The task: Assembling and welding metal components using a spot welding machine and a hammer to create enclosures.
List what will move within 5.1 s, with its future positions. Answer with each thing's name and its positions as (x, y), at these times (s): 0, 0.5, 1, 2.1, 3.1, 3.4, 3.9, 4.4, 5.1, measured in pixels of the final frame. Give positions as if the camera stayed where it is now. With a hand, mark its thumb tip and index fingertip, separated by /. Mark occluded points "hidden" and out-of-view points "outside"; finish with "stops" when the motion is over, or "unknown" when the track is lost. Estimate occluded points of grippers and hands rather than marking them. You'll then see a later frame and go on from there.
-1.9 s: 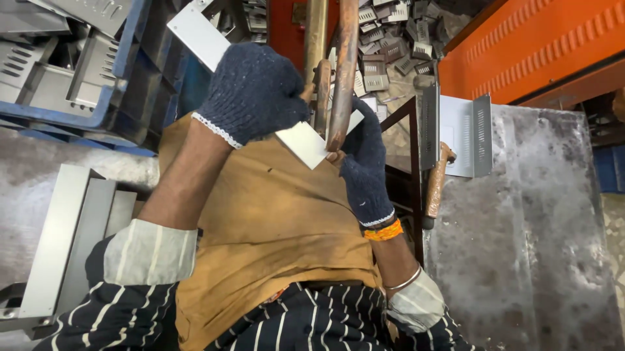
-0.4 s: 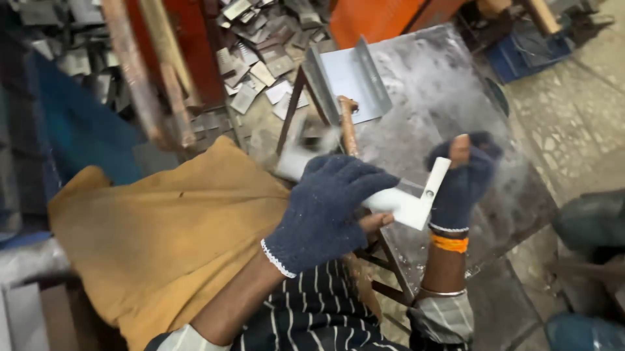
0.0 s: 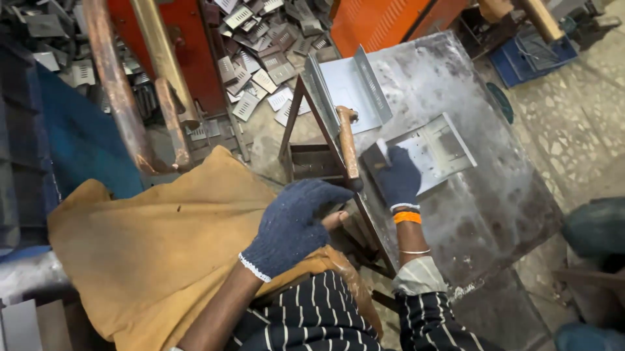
grey metal enclosure with louvered end: (422, 156) (402, 159) stops
bent grey sheet-metal chassis: hidden hidden outside (43, 227) (204, 122) (191, 147) (189, 152) (145, 125) (143, 84)
small louvered metal end panel: outside outside outside outside (55, 205) (163, 209) (169, 192) (133, 182) (110, 136)
left hand: (345, 218)/(344, 196) (253, 208)/(259, 195) outside outside (27, 219)/(66, 170) (122, 205)/(168, 194) (133, 183)/(171, 173) (164, 212)/(110, 162) (141, 170)/(94, 129)
right hand: (380, 162)/(389, 150) (352, 147)/(359, 144) (67, 337)/outside (146, 245)/(157, 221) (225, 154)/(231, 125) (219, 197)/(224, 167) (203, 208)/(209, 175) (193, 179)/(191, 154) (182, 136)/(183, 121)

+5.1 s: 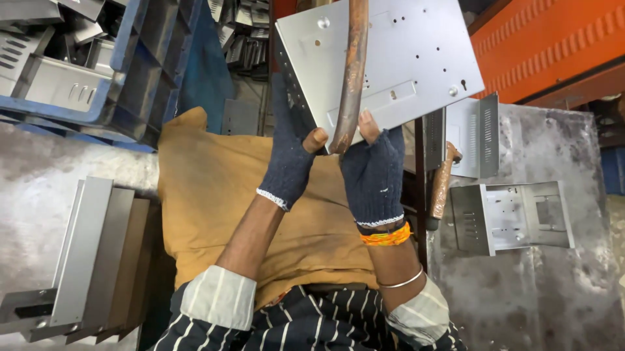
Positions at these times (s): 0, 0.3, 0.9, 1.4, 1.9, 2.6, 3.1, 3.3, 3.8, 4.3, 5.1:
bent grey sheet-metal chassis: (381, 63) (387, 66) (386, 108) (394, 87) (395, 83) (385, 64) (379, 68) (363, 69) (330, 80) (327, 66) (412, 145)
small louvered metal end panel: (296, 90) (298, 94) (342, 184) (359, 175) (363, 174) hidden hidden hidden hidden (310, 165) (325, 140)
left hand: (327, 134)/(279, 76) (326, 138)/(284, 78) (292, 138)/(295, 102) (310, 138)/(325, 124) (310, 141)/(323, 129) (354, 158)/(333, 113) (334, 166)/(313, 122) (322, 168)/(299, 122) (278, 168)/(263, 125) (265, 154)/(254, 126) (340, 161)/(318, 91)
right hand: (367, 118)/(368, 104) (368, 120)/(374, 94) (415, 154)/(407, 130) (421, 127)/(427, 90) (418, 125)/(423, 93) (427, 86)/(418, 57) (418, 96)/(407, 68) (406, 102)/(394, 72) (373, 114)/(372, 76) (375, 103)/(372, 71) (370, 126)/(382, 145)

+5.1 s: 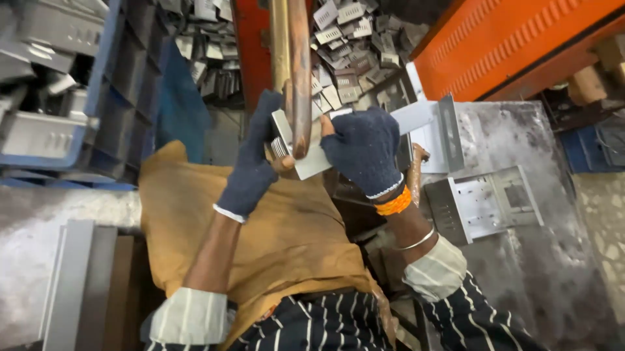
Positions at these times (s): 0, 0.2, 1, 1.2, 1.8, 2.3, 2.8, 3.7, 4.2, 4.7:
bent grey sheet-metal chassis: (363, 135) (363, 130) (349, 135) (348, 165) (278, 224) (207, 123) (207, 103) (230, 105) (278, 209) (508, 192)
small louvered metal end panel: (283, 139) (287, 137) (270, 149) (261, 170) (287, 224) (300, 138) (301, 124) (316, 132) (351, 197) (553, 237)
left hand: (298, 157)/(272, 95) (299, 163)/(280, 99) (265, 136)/(278, 99) (223, 148)/(265, 114) (223, 184)/(232, 208) (279, 117)/(267, 125) (277, 120)/(263, 124) (287, 122)/(274, 115) (318, 185)/(301, 197) (487, 275)/(497, 247)
right hand: (322, 121)/(337, 139) (325, 125)/(343, 142) (319, 120)/(332, 132) (310, 137)/(331, 153) (352, 197)/(351, 177) (299, 166)/(319, 107) (304, 158)/(323, 109) (348, 130)/(339, 100) (361, 178)/(336, 164) (603, 211)/(577, 227)

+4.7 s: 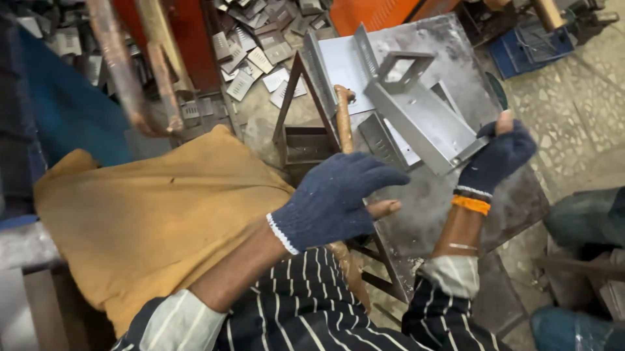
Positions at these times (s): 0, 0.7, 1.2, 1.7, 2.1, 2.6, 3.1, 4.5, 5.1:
bent grey sheet-metal chassis: (422, 119) (433, 120) (346, 145) stops
small louvered metal end panel: (471, 151) (467, 158) (442, 171) stops
bent grey sheet-metal chassis: outside outside outside outside outside (91, 175) (64, 176) (225, 108) (235, 108)
small louvered metal end panel: outside outside outside outside outside outside outside (91, 191) (102, 181)
left hand: (402, 212)/(409, 181) (354, 190)/(361, 179) (60, 248)/(44, 220) (12, 350)/outside outside outside outside (126, 162)/(171, 168) (132, 135)/(182, 132)
right hand: (509, 113)/(492, 135) (428, 133)/(433, 136) (133, 221)/(107, 220) (22, 333)/outside (14, 272)/outside (145, 209)/(156, 181) (126, 210)/(149, 190) (239, 154)/(244, 133) (233, 165)/(242, 133)

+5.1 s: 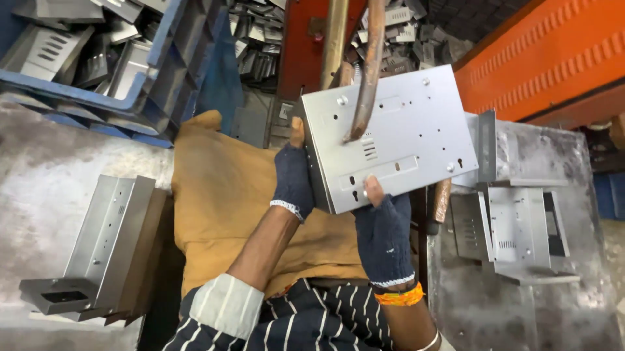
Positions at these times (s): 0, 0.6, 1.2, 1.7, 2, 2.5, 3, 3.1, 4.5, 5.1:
bent grey sheet-metal chassis: (389, 137) (397, 106) (401, 78) (404, 82) (405, 88) (395, 113) (413, 96) (414, 94) (383, 72) (350, 75)
small louvered metal end panel: (314, 156) (336, 131) (338, 90) (335, 88) (333, 109) (371, 176) (383, 167) (385, 166) (378, 156) (371, 157)
left hand: (295, 121)/(321, 134) (349, 167)/(306, 102) (343, 126)/(309, 68) (343, 130)/(309, 76) (342, 136)/(307, 82) (323, 137)/(340, 114) (332, 134)/(344, 123) (331, 138)/(342, 122) (336, 156)/(315, 105) (285, 159)/(276, 115)
right hand: (372, 183)/(383, 160) (387, 155)/(386, 134) (380, 127)/(381, 113) (386, 117)/(388, 102) (387, 134)/(391, 115) (436, 147)/(425, 139) (432, 125)/(431, 104) (432, 125)/(431, 100) (416, 95)/(409, 73) (382, 105)/(380, 80)

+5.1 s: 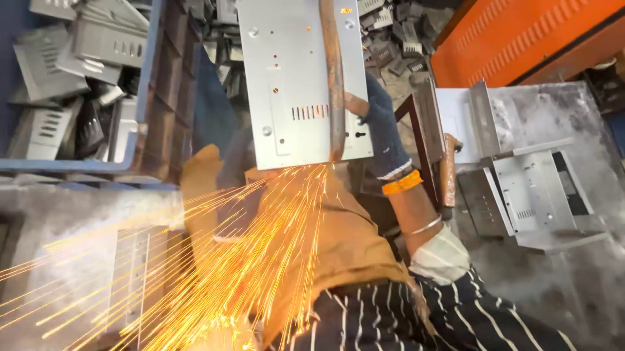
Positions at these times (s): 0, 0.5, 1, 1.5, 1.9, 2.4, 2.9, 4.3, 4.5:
bent grey sheet-metal chassis: (305, 78) (318, 72) (354, 166) (389, 129) (387, 127) (391, 125) (321, 189) (252, 116) (253, 118)
small louvered metal end panel: (326, 156) (314, 159) (307, 160) (310, 137) (308, 130) (307, 137) (325, 194) (342, 130) (344, 130)
left hand: (267, 172)/(248, 131) (273, 158)/(257, 130) (317, 138)/(298, 107) (321, 161)/(292, 93) (319, 159)/(297, 110) (271, 131)/(291, 86) (255, 195)/(253, 204) (292, 114)/(277, 112) (294, 118)/(279, 112)
right hand: (348, 98)/(343, 74) (366, 99)/(359, 78) (352, 118)/(358, 120) (345, 124)/(360, 133) (348, 129)/(363, 137) (348, 127)/(360, 132) (384, 180)/(380, 166) (330, 156)/(342, 108) (331, 155)/(345, 107)

